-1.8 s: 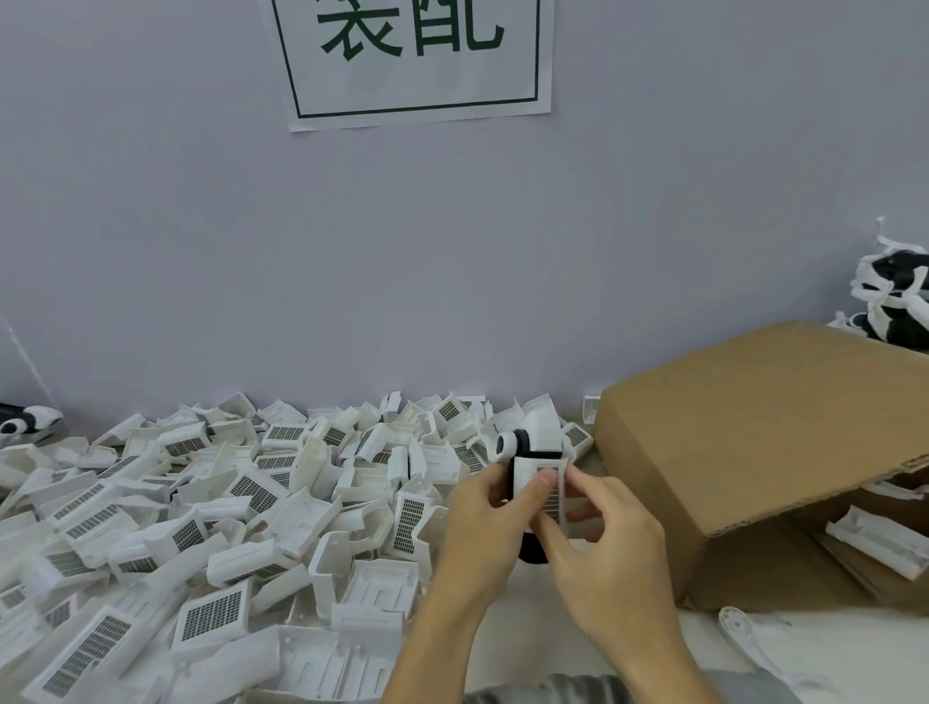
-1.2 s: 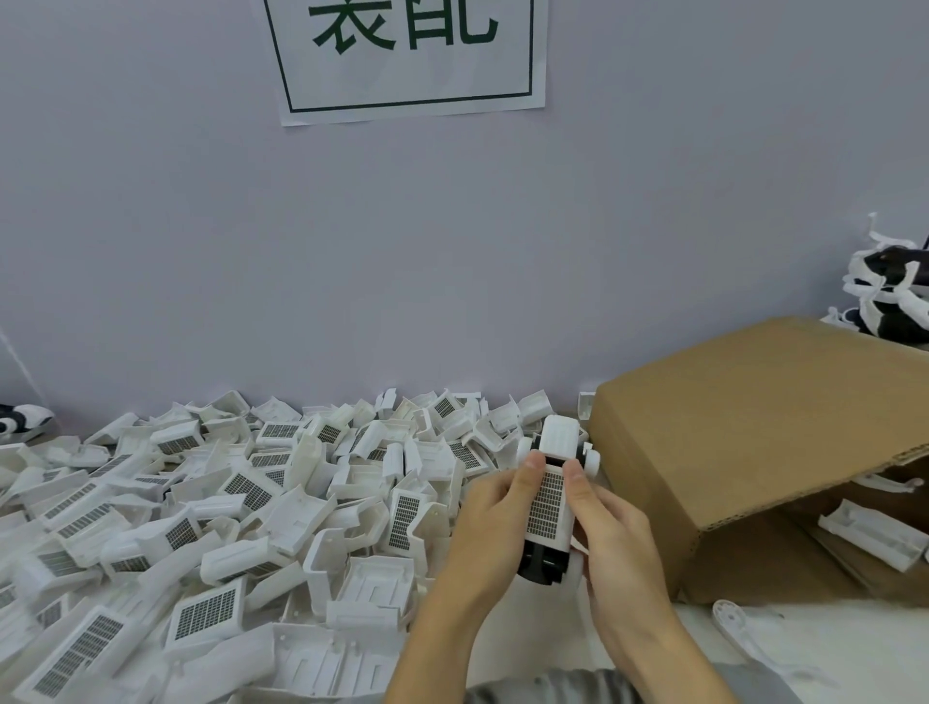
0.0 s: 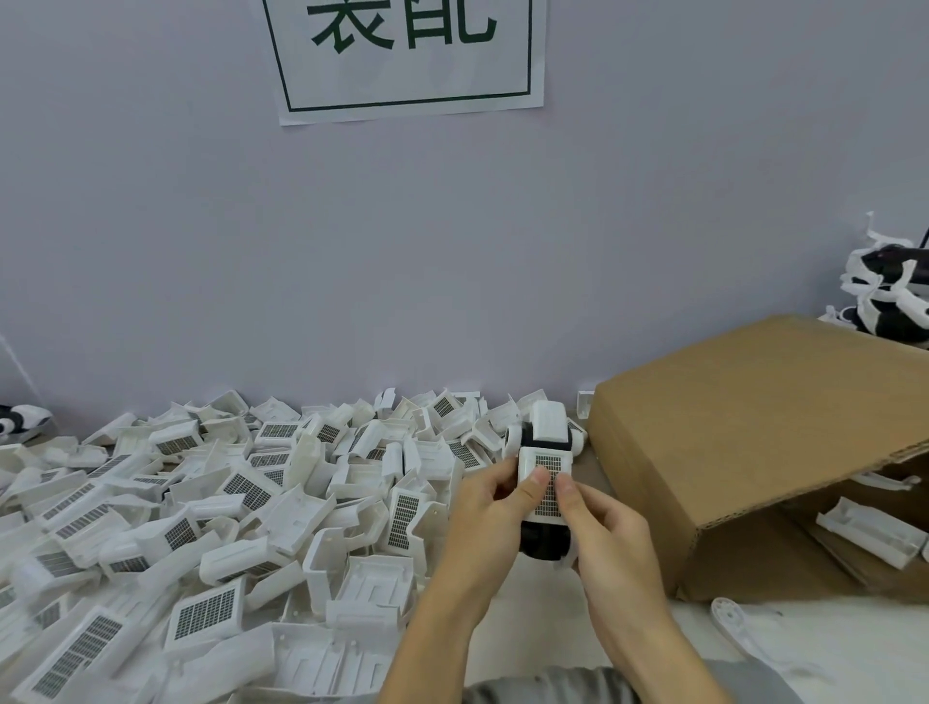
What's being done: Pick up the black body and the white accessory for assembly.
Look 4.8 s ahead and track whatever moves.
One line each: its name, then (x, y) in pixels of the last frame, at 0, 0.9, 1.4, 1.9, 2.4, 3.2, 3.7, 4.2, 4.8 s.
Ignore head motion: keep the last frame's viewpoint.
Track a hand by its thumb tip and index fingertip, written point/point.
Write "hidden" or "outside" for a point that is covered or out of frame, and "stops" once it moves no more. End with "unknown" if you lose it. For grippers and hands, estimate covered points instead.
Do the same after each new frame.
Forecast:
black robot dog body with white legs: (546, 486) (555, 471) (540, 465) (544, 484) (557, 474) (509, 510) (524, 504) (505, 491) (522, 498)
white cover with grid panel: (546, 485) (555, 470) (540, 459) (540, 454) (564, 453) (513, 481) (510, 500) (507, 520) (531, 511)
left hand: (539, 466)/(561, 461) (540, 480)/(560, 472) (535, 468)/(544, 469) (530, 436)/(531, 481) (465, 452)/(478, 441) (447, 493)/(460, 477) (459, 488)/(464, 498) (440, 466)/(446, 494) (493, 487)/(490, 478)
right hand: (558, 475)/(531, 472) (566, 477)/(554, 469) (553, 475)/(554, 465) (501, 506)/(532, 450) (558, 480)/(561, 518) (572, 475)/(505, 505) (589, 504)/(538, 466) (607, 479)/(533, 450) (578, 472)/(521, 512)

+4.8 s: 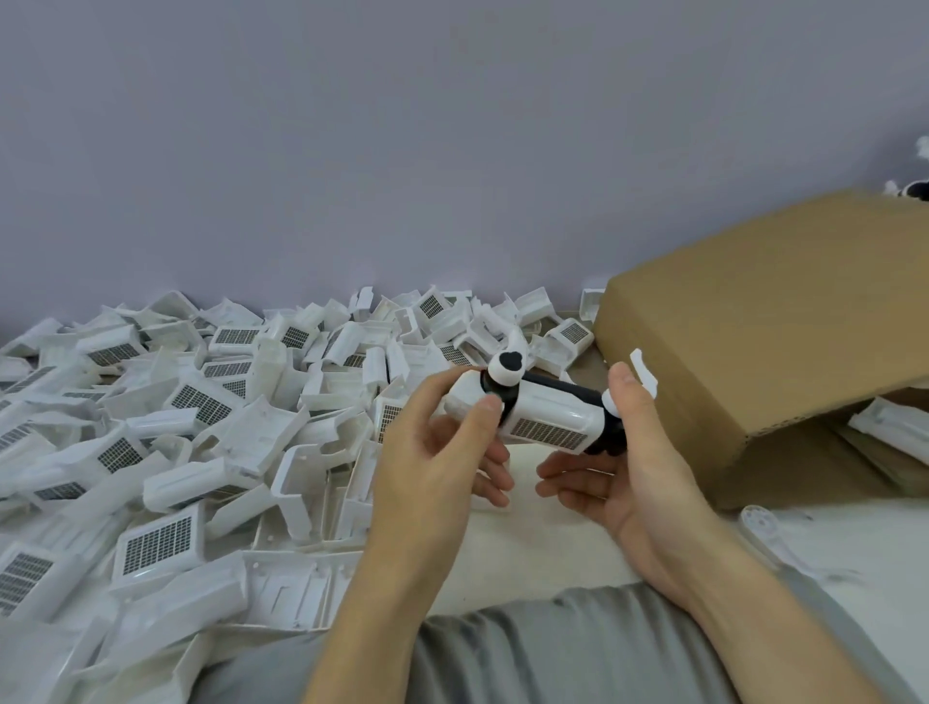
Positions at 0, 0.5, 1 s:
black robot dog body with white legs: (540, 406) (534, 386) (536, 382)
white cover with grid panel: (552, 421) (546, 389) (548, 381)
left hand: (505, 394)/(500, 383) (480, 370)/(481, 381) (487, 375)/(481, 387)
right hand: (616, 374)/(536, 423) (621, 382)/(561, 378) (621, 376)/(570, 425)

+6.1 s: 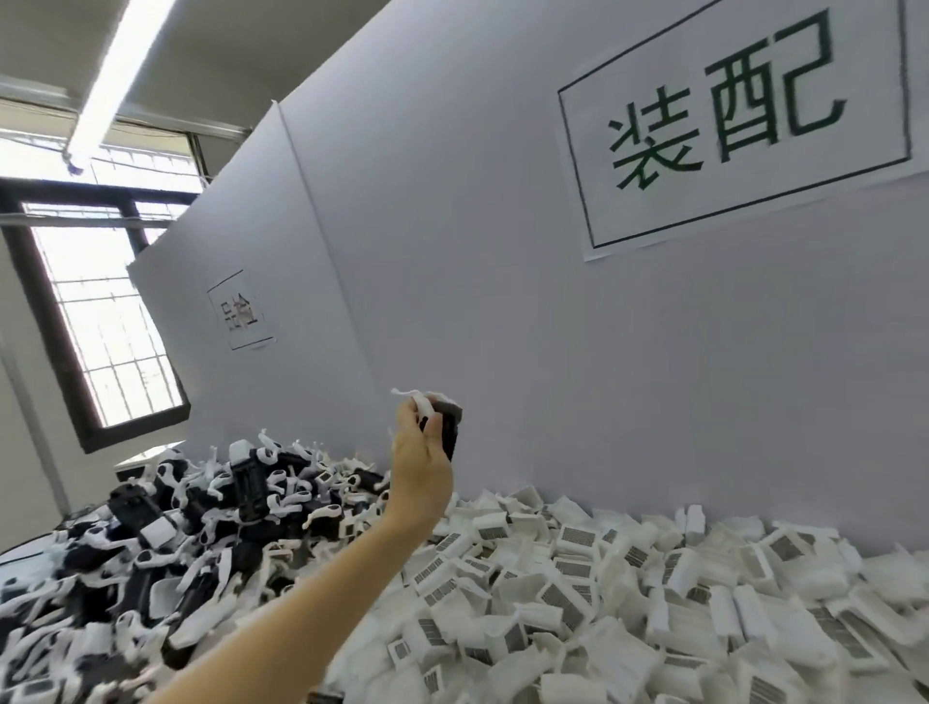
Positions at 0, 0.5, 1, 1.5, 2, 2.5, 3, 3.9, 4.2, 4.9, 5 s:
black robot dog body with white legs: hidden hidden outside outside outside outside outside outside outside (915, 667) (919, 676)

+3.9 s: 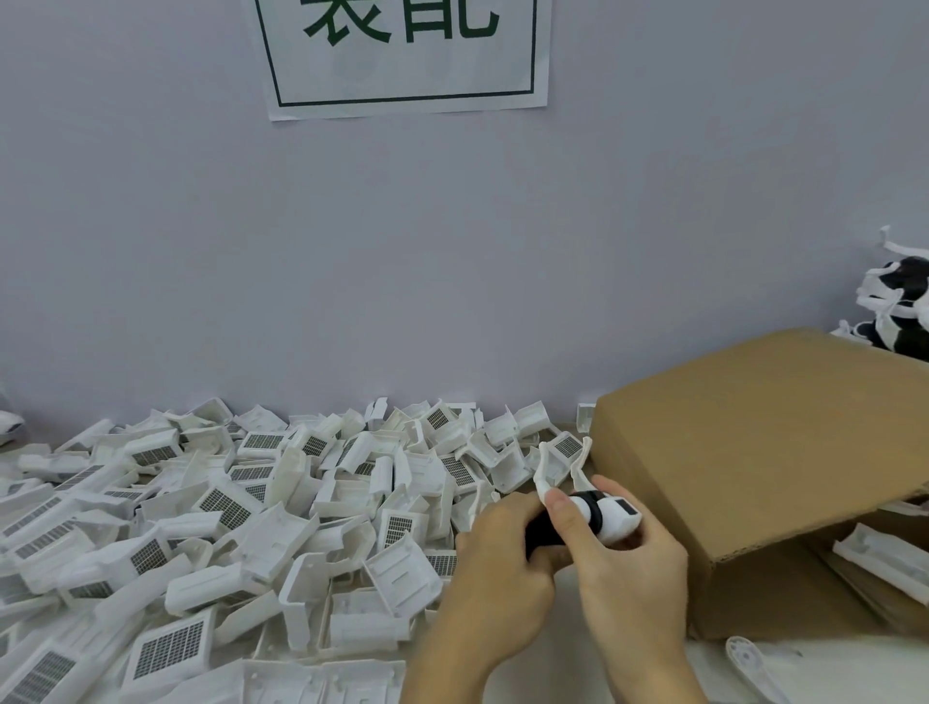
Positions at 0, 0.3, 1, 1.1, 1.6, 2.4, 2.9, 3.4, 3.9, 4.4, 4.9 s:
black robot dog body with white legs: (576, 518) (574, 517) (483, 472) (484, 477) (457, 480) (510, 483) (513, 481) (513, 482) (512, 481) (483, 475) (477, 470)
left hand: (562, 537)/(589, 511) (556, 536)/(569, 505) (449, 464)/(468, 467) (446, 455)/(482, 461) (455, 448)/(498, 467) (487, 465)/(521, 458) (489, 459)/(531, 459) (489, 462)/(527, 459) (490, 462)/(525, 457) (465, 459)/(492, 451) (478, 465)/(487, 464)
right hand: (547, 503)/(582, 482) (548, 491)/(582, 467) (567, 522)/(537, 510) (560, 514)/(526, 518) (565, 502)/(512, 495) (519, 542)/(495, 523) (516, 545)/(499, 533) (516, 541)/(495, 525) (519, 546)/(497, 528) (515, 523)/(497, 499) (551, 515)/(564, 484)

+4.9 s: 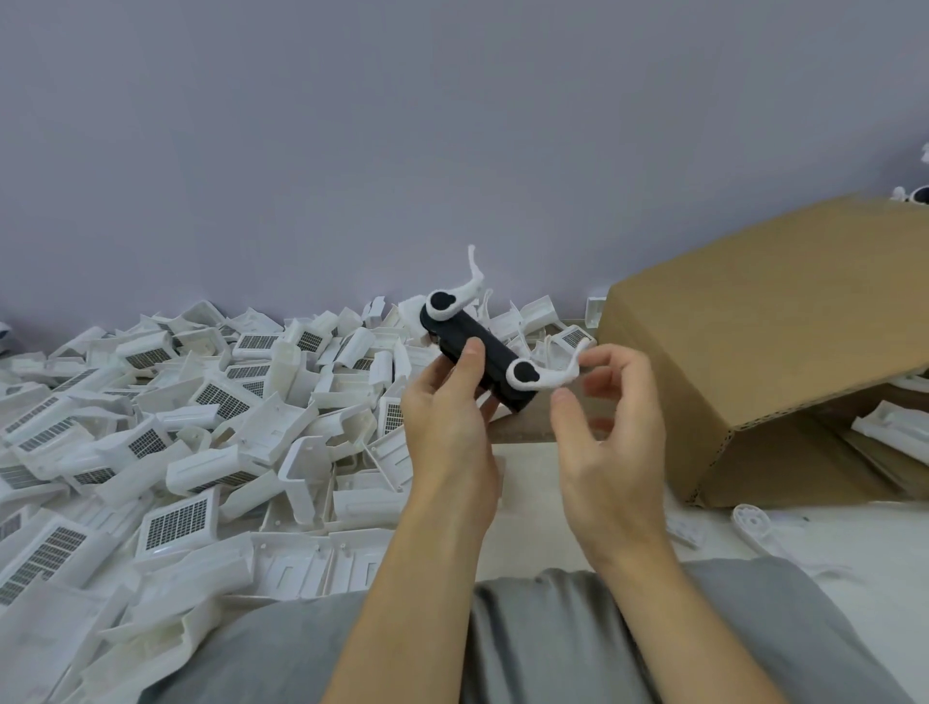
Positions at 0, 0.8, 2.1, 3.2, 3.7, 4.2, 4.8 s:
black robot dog body with white legs: (479, 353) (509, 345) (418, 340) (524, 379) (533, 383) (521, 359) (553, 377)
white cover with grid panel: hidden hidden (476, 441) (566, 358) (556, 368) (565, 359) (610, 385)
left hand: (481, 346)/(490, 347) (496, 337)/(526, 357) (401, 329)/(435, 327) (496, 333)/(544, 344) (536, 353)/(563, 362) (554, 355)/(544, 338) (569, 381)/(578, 366)
right hand: (559, 389)/(574, 358) (561, 363)/(532, 396) (487, 454)/(487, 419) (618, 376)/(596, 329) (595, 372)/(593, 336) (592, 361)/(593, 349) (621, 370)/(628, 363)

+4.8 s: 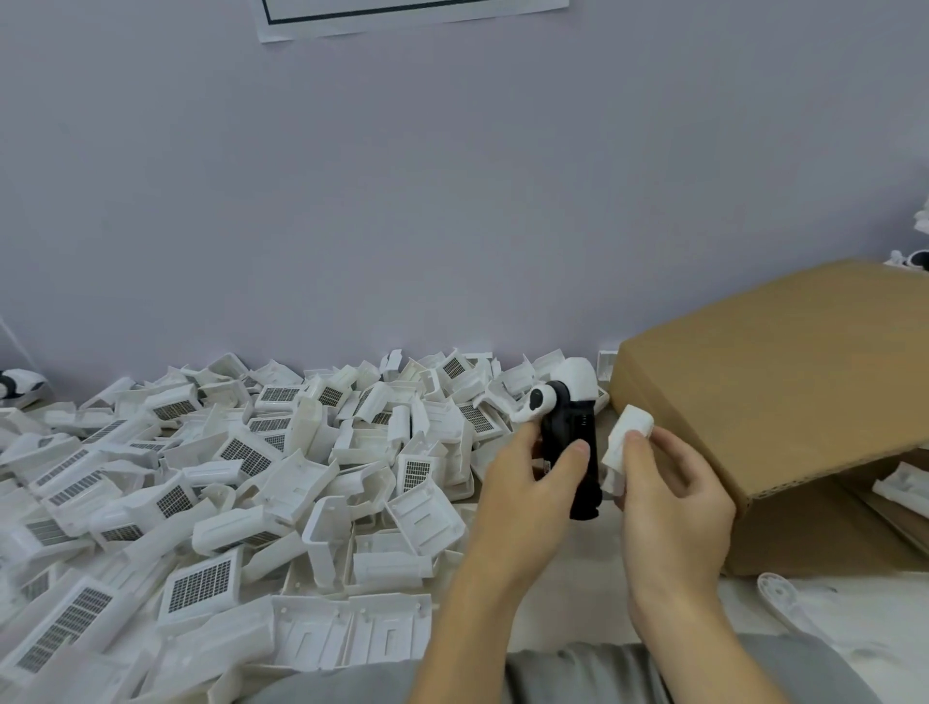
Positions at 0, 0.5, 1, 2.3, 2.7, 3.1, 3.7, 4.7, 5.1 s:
black robot dog body with white legs: (569, 440) (563, 434) (539, 436) (579, 464) (579, 463) (567, 445) (560, 441) (554, 428) (565, 431)
white cover with grid panel: (626, 447) (580, 444) (544, 442) (577, 468) (576, 464) (569, 444) (560, 441) (556, 418) (561, 416)
left hand: (586, 444)/(593, 428) (560, 417)/(592, 411) (539, 414)/(562, 421) (564, 410)/(572, 484) (564, 402)/(573, 478) (557, 421)/(586, 448) (544, 416)/(588, 442) (517, 406)/(568, 410) (543, 435)/(573, 462)
right hand: (635, 432)/(643, 425) (563, 437)/(582, 404) (540, 450)/(558, 401) (584, 432)/(552, 431) (589, 429)/(547, 433) (591, 425)/(548, 436) (583, 439)/(540, 443) (540, 460)/(581, 411) (565, 443)/(593, 407)

